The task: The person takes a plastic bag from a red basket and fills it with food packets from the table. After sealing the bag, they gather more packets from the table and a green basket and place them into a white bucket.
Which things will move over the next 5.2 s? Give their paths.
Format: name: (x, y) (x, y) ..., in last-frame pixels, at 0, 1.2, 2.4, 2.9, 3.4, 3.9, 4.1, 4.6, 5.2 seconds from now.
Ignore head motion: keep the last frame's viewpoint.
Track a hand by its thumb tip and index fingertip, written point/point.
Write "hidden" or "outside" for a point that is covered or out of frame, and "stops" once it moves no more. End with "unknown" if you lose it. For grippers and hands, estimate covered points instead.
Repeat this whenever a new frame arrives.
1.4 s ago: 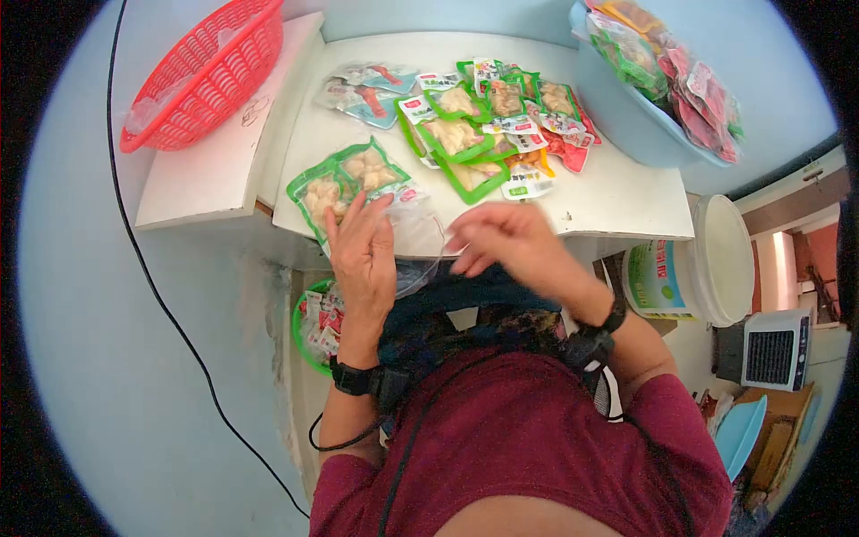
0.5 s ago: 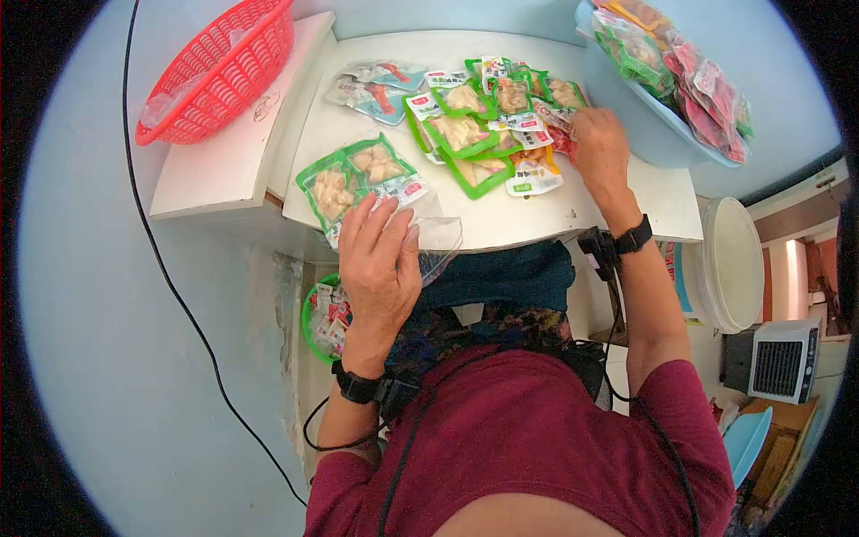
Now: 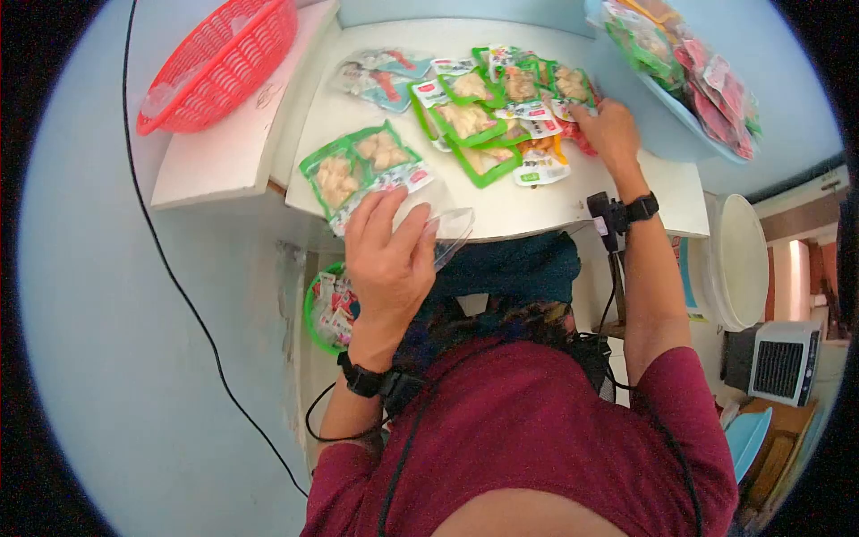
clear zip bag with green snack packets: (384, 192) (388, 187) (377, 170) (378, 171) (396, 180) (399, 176) (402, 177) (384, 151) (406, 170)
green packet of pale round snacks: (572, 89) (516, 246) (353, 171) (353, 171) (365, 170) (375, 169) (377, 169) hidden hidden
left hand: (429, 224)/(423, 206) (441, 193)/(437, 187) (448, 205)/(455, 183) (453, 210)/(458, 189) (456, 256)/(456, 232) (454, 261)/(441, 240) (441, 283)/(428, 269) (329, 214)/(333, 208) (263, 146)/(260, 111)
right hand: (577, 106)/(600, 115) (573, 216)/(574, 213) (419, 169)/(416, 159) (425, 152)/(426, 171) (471, 173)/(476, 169) (484, 156)/(489, 150) (488, 147)/(484, 144) (477, 126)/(454, 108) (462, 44)/(468, 63)

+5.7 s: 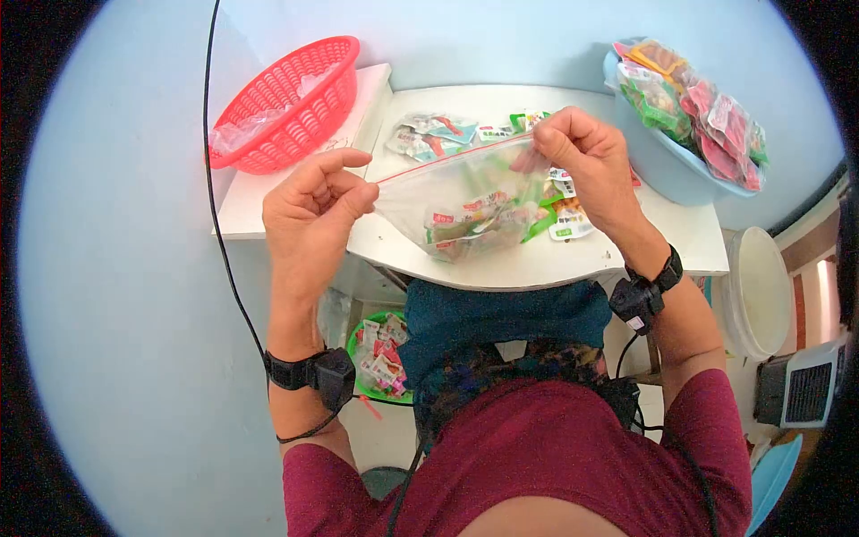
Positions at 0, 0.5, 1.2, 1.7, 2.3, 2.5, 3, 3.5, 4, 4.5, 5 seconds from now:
clear zip bag with green snack packets: (467, 199) (493, 204) (506, 214) (512, 220) (511, 229) (491, 236) (489, 255) (478, 234) (526, 254) (672, 302) (772, 283)
left hand: (370, 190)/(364, 157) (473, 179)/(466, 154) (480, 184)/(475, 181) (493, 190)/(477, 189) (490, 207)/(479, 200) (475, 188)/(467, 196) (480, 226)/(483, 228) (450, 209)/(465, 212) (483, 272)/(490, 243) (649, 276)/(645, 268) (614, 277)/(611, 284)
right hand: (537, 129)/(535, 149) (533, 144)/(530, 157) (521, 171)/(522, 176) (529, 175)/(516, 177) (509, 264)/(500, 249) (520, 279)/(505, 259) (528, 268)/(511, 197) (503, 240)/(505, 215) (574, 235)/(557, 220) (692, 308)/(677, 283) (780, 286)/(775, 282)

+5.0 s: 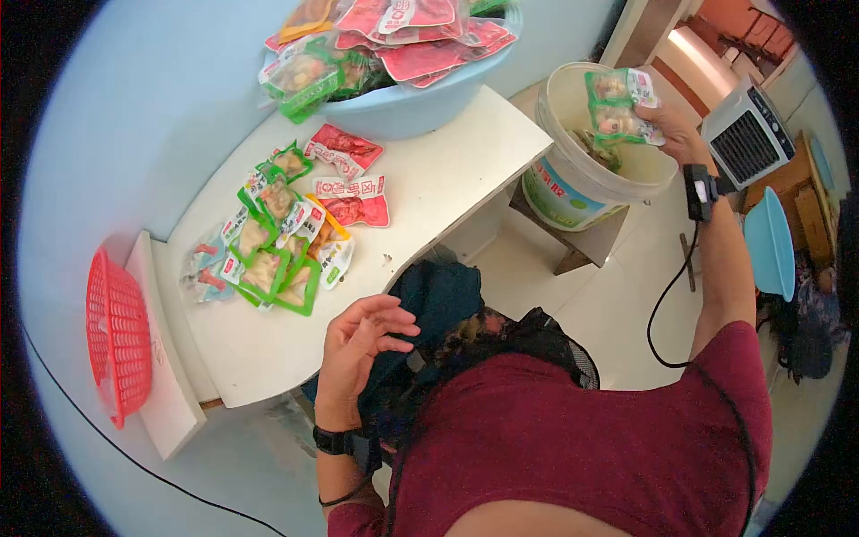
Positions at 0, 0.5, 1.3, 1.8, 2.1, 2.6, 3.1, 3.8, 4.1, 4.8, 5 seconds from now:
clear zip bag with green snack packets: (621, 107) (596, 147) hidden hidden hidden hidden hidden hidden hidden hidden hidden
clear zip bag: hidden hidden hidden (101, 402) (101, 402) (92, 329) (85, 380) (279, 368) (279, 381) (248, 373) (254, 368)
left hand: (369, 318)/(395, 300) (386, 347)/(408, 323) (326, 361)/(342, 342) (158, 402)/(153, 393) (89, 350)/(93, 355) (83, 324)/(85, 334) (72, 393)/(68, 366) (238, 397)/(250, 391) (225, 397)/(232, 392) (212, 392)/(202, 395) (259, 375)/(244, 373)
right hand: (633, 106)/(625, 104) (610, 166)/(609, 150) (385, 254)/(372, 237) (324, 264)/(309, 257) (325, 262)/(313, 256) (328, 261)/(316, 254) (308, 281)/(293, 253) (307, 311)/(309, 322) (312, 333)/(320, 338) (284, 309)/(299, 320) (281, 311)/(290, 324)

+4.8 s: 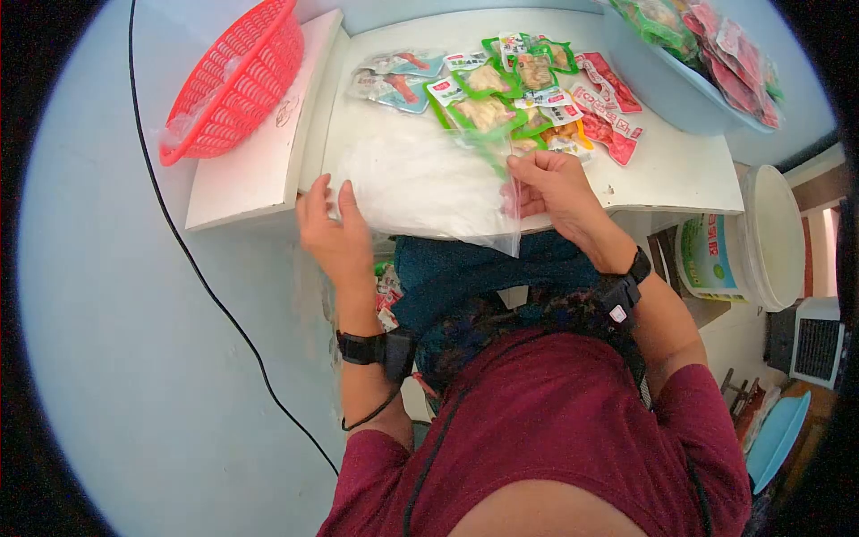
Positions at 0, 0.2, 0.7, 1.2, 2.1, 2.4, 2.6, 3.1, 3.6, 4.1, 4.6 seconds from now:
clear zip bag: (429, 185) (429, 187) (418, 186) (396, 179) (382, 173) (391, 170) stops
green and white bamboo shoot packet: (472, 107) (472, 107) (472, 107) (472, 107) (504, 109) (564, 135) (577, 149) (509, 172) (498, 177) (537, 167) (537, 179)
left hand: (343, 180)/(326, 176) (435, 195)/(416, 183) (489, 196)/(480, 197) (425, 183)/(424, 174) (421, 183)/(421, 175) (433, 175)/(431, 169) (441, 176)/(441, 169) (441, 181)/(441, 176) (452, 180)/(451, 179) stops
right hand: (510, 157)/(511, 178) (501, 157)/(496, 175) (501, 164)/(492, 175) (491, 166)/(497, 166) (533, 125)/(526, 105) (608, 115)/(592, 122) (602, 113)/(593, 123) (496, 97)/(509, 73) (519, 204)/(544, 180) (563, 159)/(566, 151) (566, 165)/(563, 156)

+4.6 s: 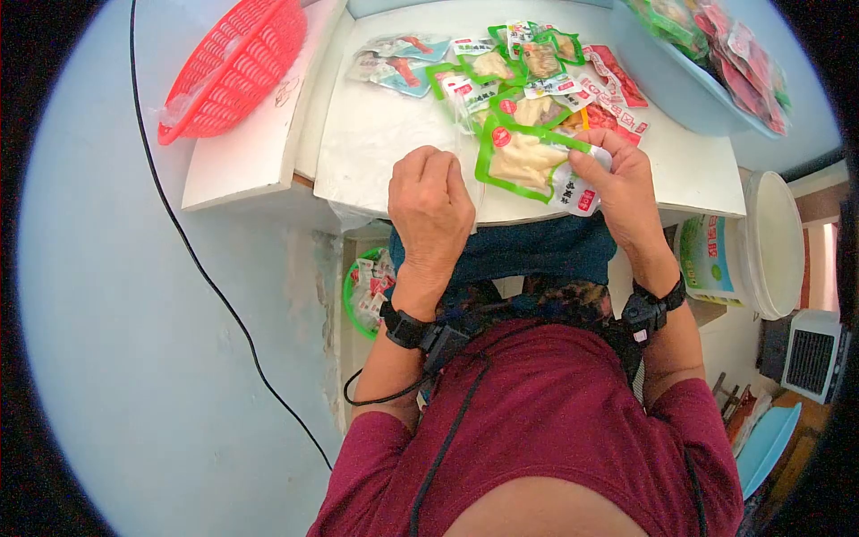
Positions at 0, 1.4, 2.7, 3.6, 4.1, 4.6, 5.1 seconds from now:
clear zip bag: (389, 154) (450, 165) (457, 163) (451, 163) (444, 161) (453, 164) (457, 169)
green and white bamboo shoot packet: (540, 166) (414, 176) (421, 175) (410, 174) hidden hidden hidden
green and white bamboo shoot packet: (544, 105) (544, 105) (589, 176) (502, 172) (431, 167) (413, 175) (418, 177)
left hand: (451, 165)/(451, 156) (476, 177)/(476, 171) (489, 183)/(489, 181) (502, 184)/(499, 176) (492, 190)/(487, 180) (485, 190)/(481, 180) (474, 198)/(476, 195)
right hand: (570, 154)/(567, 144) (566, 127)/(566, 119) (623, 175)/(606, 162) (546, 186)/(528, 164) (484, 179)/(475, 159) (512, 189)/(504, 183) (516, 140)/(523, 97)

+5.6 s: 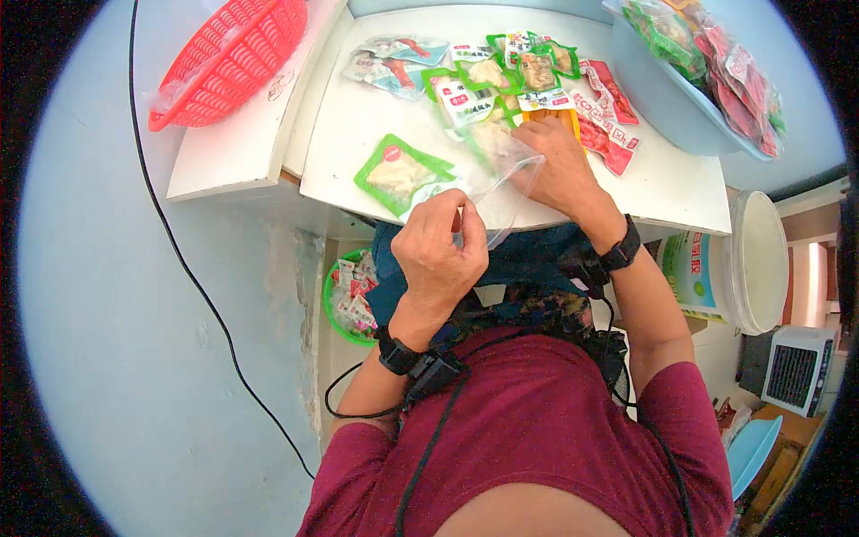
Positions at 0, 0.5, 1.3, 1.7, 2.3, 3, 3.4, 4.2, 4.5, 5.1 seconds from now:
clear zip bag: (450, 175) (446, 172) (445, 174) (451, 174) (446, 173) (442, 166) (439, 162) (431, 163) (420, 164) (423, 166)
green and white bamboo shoot packet: (409, 180) (407, 178) (407, 177) (412, 176) (410, 178) (406, 178) (395, 177) (398, 179) (387, 181) (384, 177)
green and white bamboo shoot packet: (494, 136) (493, 143) (520, 137) (574, 162) (571, 179) (540, 197) (457, 157) (429, 137) (416, 142) (410, 144)
left hand: (464, 204)/(465, 201) (457, 201)/(456, 198) (457, 198)/(456, 195) (469, 198)/(468, 192) (480, 193)/(479, 190) (490, 190)/(488, 184) (495, 196)/(495, 185) (482, 206)/(482, 196) (468, 204)/(466, 193) (462, 201)/(458, 194)
right hand: (506, 167)/(513, 137) (505, 133)/(490, 92) (532, 93)/(533, 83) (619, 191)/(617, 176) (599, 193)/(594, 174) (577, 210)/(564, 188) (497, 177)/(482, 151) (454, 152)/(447, 141) (444, 162)/(442, 167) (531, 125)/(526, 128)

